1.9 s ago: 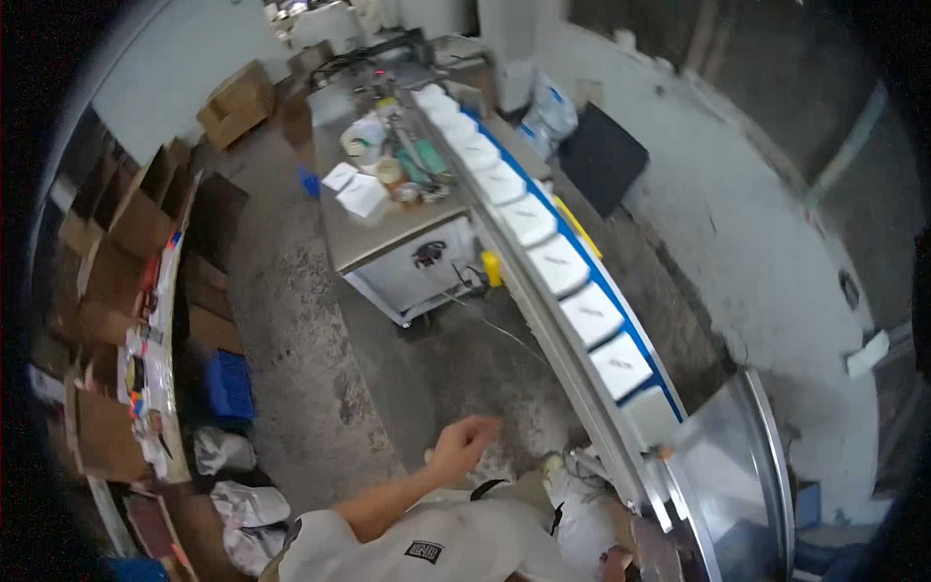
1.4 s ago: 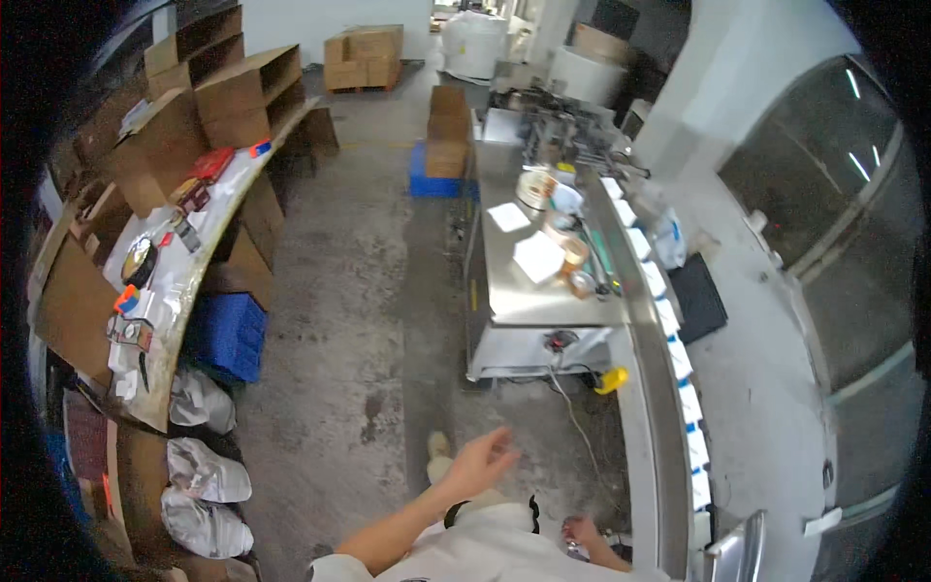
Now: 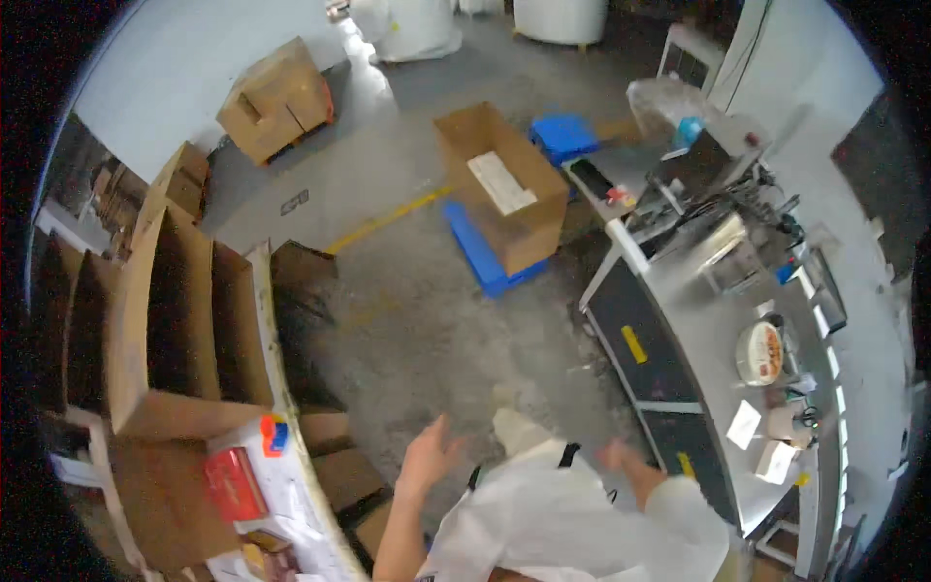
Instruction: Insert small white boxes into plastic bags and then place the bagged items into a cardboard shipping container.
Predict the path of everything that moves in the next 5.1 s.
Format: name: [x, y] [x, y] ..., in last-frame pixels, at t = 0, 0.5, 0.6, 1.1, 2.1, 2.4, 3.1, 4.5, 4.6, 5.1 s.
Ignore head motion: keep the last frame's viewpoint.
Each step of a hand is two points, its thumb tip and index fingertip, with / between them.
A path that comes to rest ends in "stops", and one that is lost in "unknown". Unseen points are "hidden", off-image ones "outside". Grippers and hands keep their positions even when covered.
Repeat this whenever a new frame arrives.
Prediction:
small white box wrapped in plastic: hidden [682, 167] [682, 167] [682, 167] [682, 167] [682, 167] [682, 167] [608, 107] [598, 112] [530, 120]
left hand: [463, 444]/[445, 420] [346, 297]/[338, 295] [333, 259]/[327, 257] [368, 109]/[370, 104] [502, 49]/[512, 52] [557, 48]/[568, 53] [693, 157]/[700, 160] [617, 110]/[620, 128] [604, 103]/[614, 126] [538, 113]/[528, 123]
right hand: [599, 446]/[601, 445] [472, 223]/[473, 222] [461, 201]/[464, 198] [467, 132]/[474, 136] [465, 133]/[466, 141] [511, 118]/[512, 125] [662, 160]/[662, 181] [585, 103]/[596, 98] [567, 106]/[566, 111] [522, 116]/[513, 139]

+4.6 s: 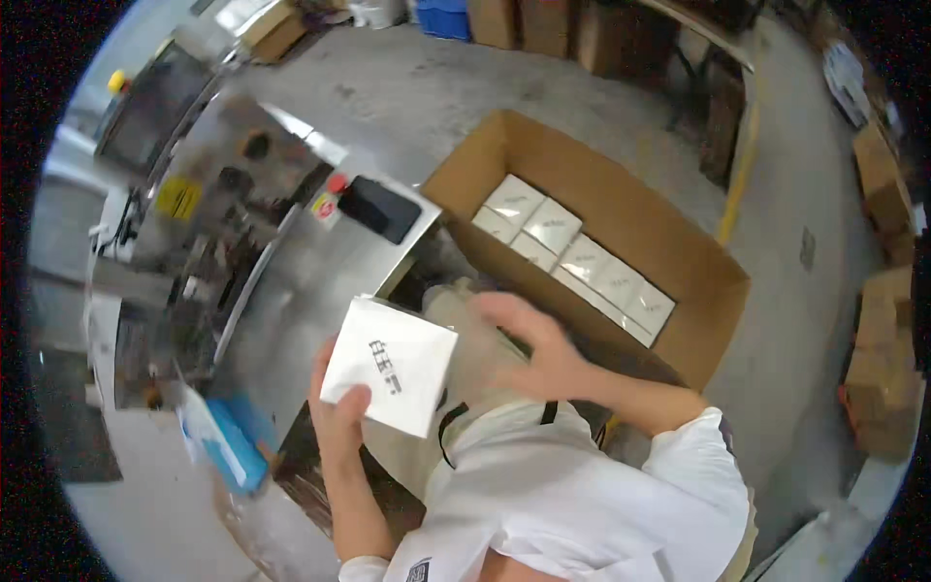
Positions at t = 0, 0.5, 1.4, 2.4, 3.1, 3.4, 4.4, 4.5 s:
small white box wrapped in plastic: [388, 364] [574, 276] hidden hidden hidden hidden hidden hidden
clear plastic bag: hidden hidden hidden [294, 413] [316, 395] [295, 384] [245, 291] [247, 321]
left hand: [368, 388]/[350, 340] [556, 269]/[563, 218] [219, 428]/[202, 442] [296, 405]/[254, 378] [318, 391]/[317, 391] [301, 373]/[285, 353] [267, 302]/[254, 301] [302, 331]/[282, 328]
right hand: [489, 362]/[477, 306] [604, 288]/[593, 245] [610, 269]/[614, 271] [296, 387]/[294, 370] [320, 365]/[306, 362] [319, 361]/[313, 354] [258, 283]/[244, 268] [256, 285]/[241, 269]

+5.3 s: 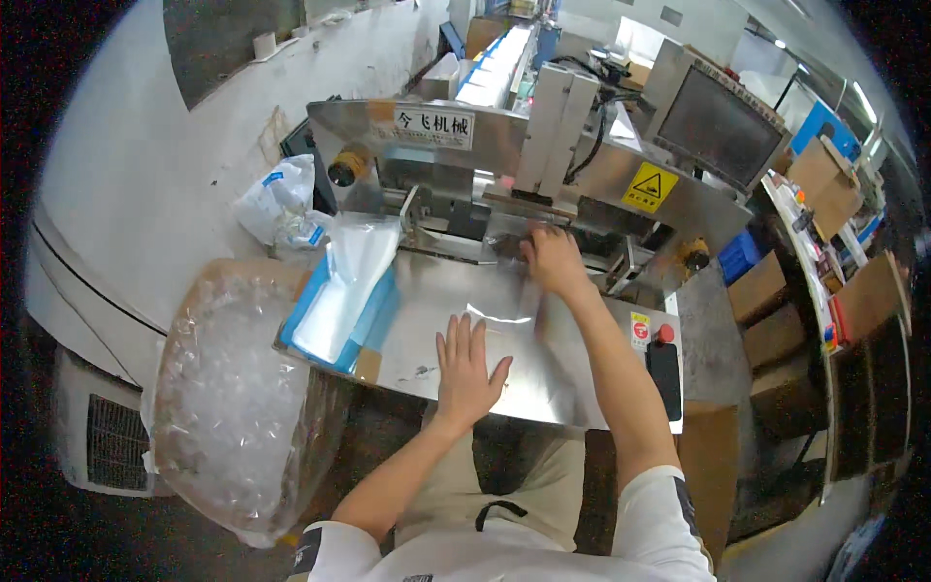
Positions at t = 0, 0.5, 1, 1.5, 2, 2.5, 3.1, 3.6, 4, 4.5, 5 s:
clear plastic bag: [503, 276] [510, 280] [508, 284] [511, 286] [547, 396] [714, 479] [634, 518] hidden hidden hidden hidden
small white box: hidden [509, 286] [509, 286] [512, 288] [550, 398] [716, 479] [635, 518] hidden hidden hidden hidden
clear plastic bag: hidden hidden hidden hidden hidden hidden hidden hidden [338, 239] [540, 463] [534, 465]
left hand: [511, 362]/[485, 326] [498, 353]/[459, 319] [490, 286]/[456, 269] [498, 288]/[486, 275] [541, 381]/[541, 350] [440, 231]/[446, 231] [258, 277]/[253, 260] [321, 246]/[310, 234] [323, 220]/[312, 222] [523, 451]/[520, 424] [537, 459]/[550, 436]
right hand: [530, 249]/[538, 226] [546, 257]/[558, 232] [543, 309]/[557, 293] [534, 289]/[539, 271] [590, 416]/[618, 377] [719, 496]/[726, 490] [633, 530]/[627, 533] [663, 513]/[659, 518] [710, 454]/[717, 441] [572, 431]/[571, 428] [548, 456]/[552, 449]

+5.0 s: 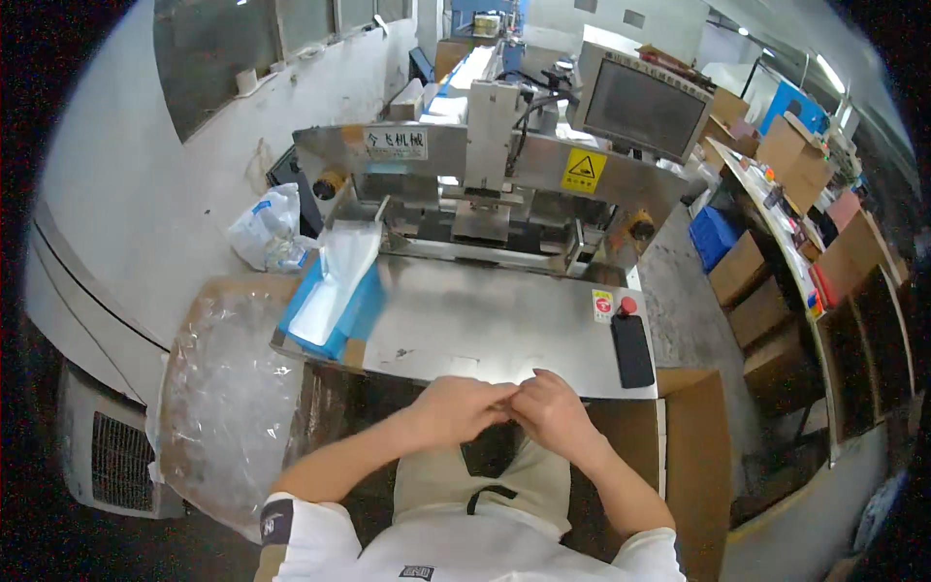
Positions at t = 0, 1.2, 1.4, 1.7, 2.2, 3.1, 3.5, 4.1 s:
clear plastic bag: [506, 422] [508, 375] [490, 371] [478, 294] [480, 251] [468, 267] stops
left hand: [507, 415]/[517, 394] [485, 380]/[481, 372] [460, 360]/[457, 355] [466, 263]/[459, 270] [469, 261]/[469, 245] [485, 346]/[463, 315] [468, 334]/[435, 305] [458, 290]/[429, 273]
right hand: [519, 414]/[521, 406] [542, 396]/[548, 389] [535, 389]/[541, 380] [520, 281]/[522, 285] [497, 258]/[500, 236] [489, 239]/[499, 221] [494, 233]/[504, 216] [524, 309]/[531, 292]

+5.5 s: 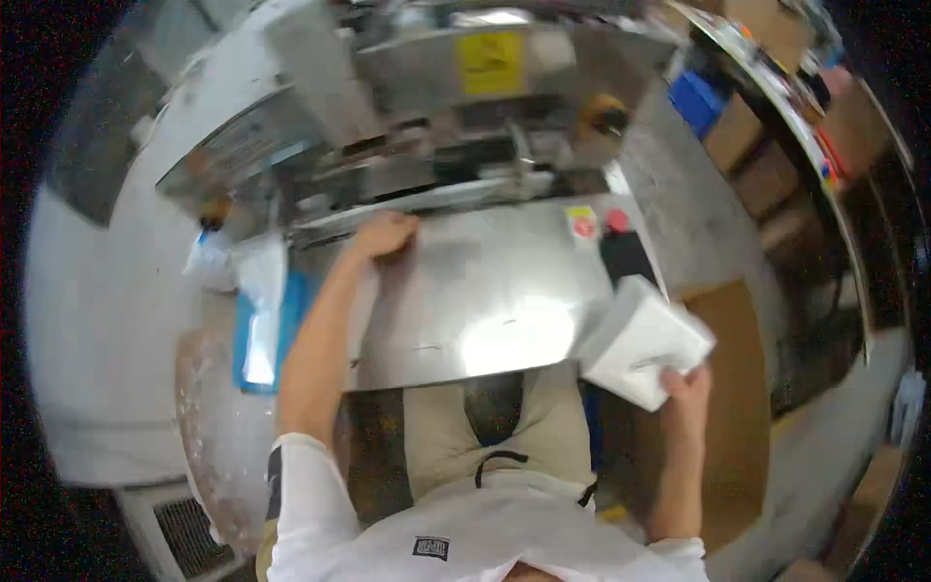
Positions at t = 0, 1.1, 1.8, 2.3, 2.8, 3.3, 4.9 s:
clear plastic bag: [646, 343] [675, 452] hidden hidden hidden hidden hidden
small white box: [646, 343] [674, 452] hidden hidden hidden hidden hidden
clear plastic bag: hidden hidden [264, 271] [445, 424] [479, 435] [438, 360] [392, 219]
left hand: [416, 222]/[407, 231] [210, 359]/[203, 352] [237, 263]/[236, 260] [425, 408]/[421, 387] [471, 438]/[482, 402] [404, 351]/[400, 350] [436, 313]/[392, 286]
right hand: [667, 372]/[680, 335] [661, 420]/[663, 423] [690, 349]/[692, 333] [463, 394]/[467, 379] [486, 423]/[494, 414] [494, 356]/[498, 347] [416, 184]/[419, 158]

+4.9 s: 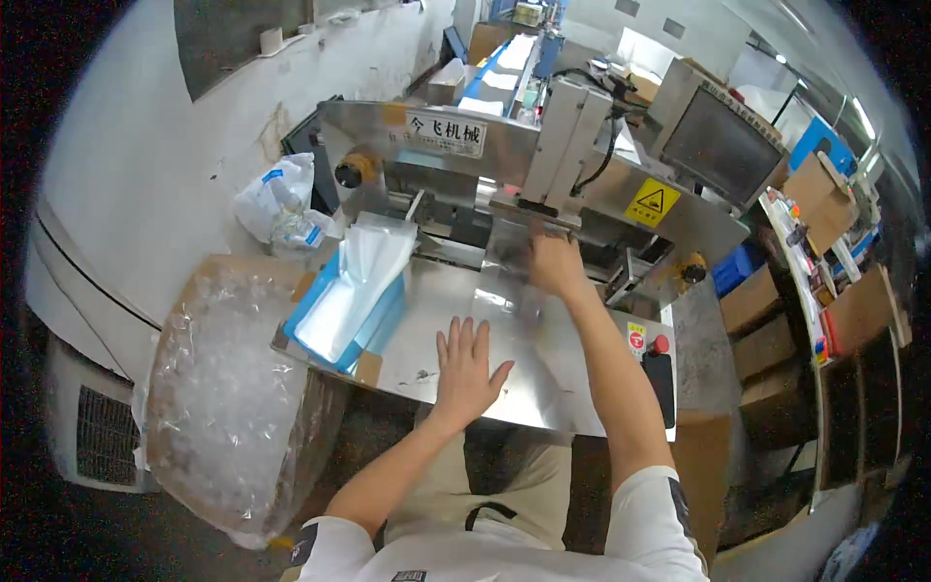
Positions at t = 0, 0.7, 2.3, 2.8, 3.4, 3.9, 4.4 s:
clear plastic bag: [508, 274] [508, 290] [657, 421] [634, 573] [639, 573] hidden hidden
small white box: hidden [508, 291] [657, 421] [634, 573] [639, 573] hidden hidden
clear plastic bag: hidden hidden hidden hidden hidden [347, 231] [528, 445]
left hand: [513, 365]/[489, 326] [494, 343]/[456, 308] [498, 247]/[502, 252] [449, 258]/[448, 248] [288, 287]/[280, 266] [334, 225]/[326, 225] [522, 434]/[527, 420]
right hand: [533, 256]/[543, 237] [563, 317]/[569, 298] [666, 435]/[669, 421] [638, 579]/outside [644, 558]/[640, 565] [674, 492]/[679, 487] [546, 435]/[549, 428]

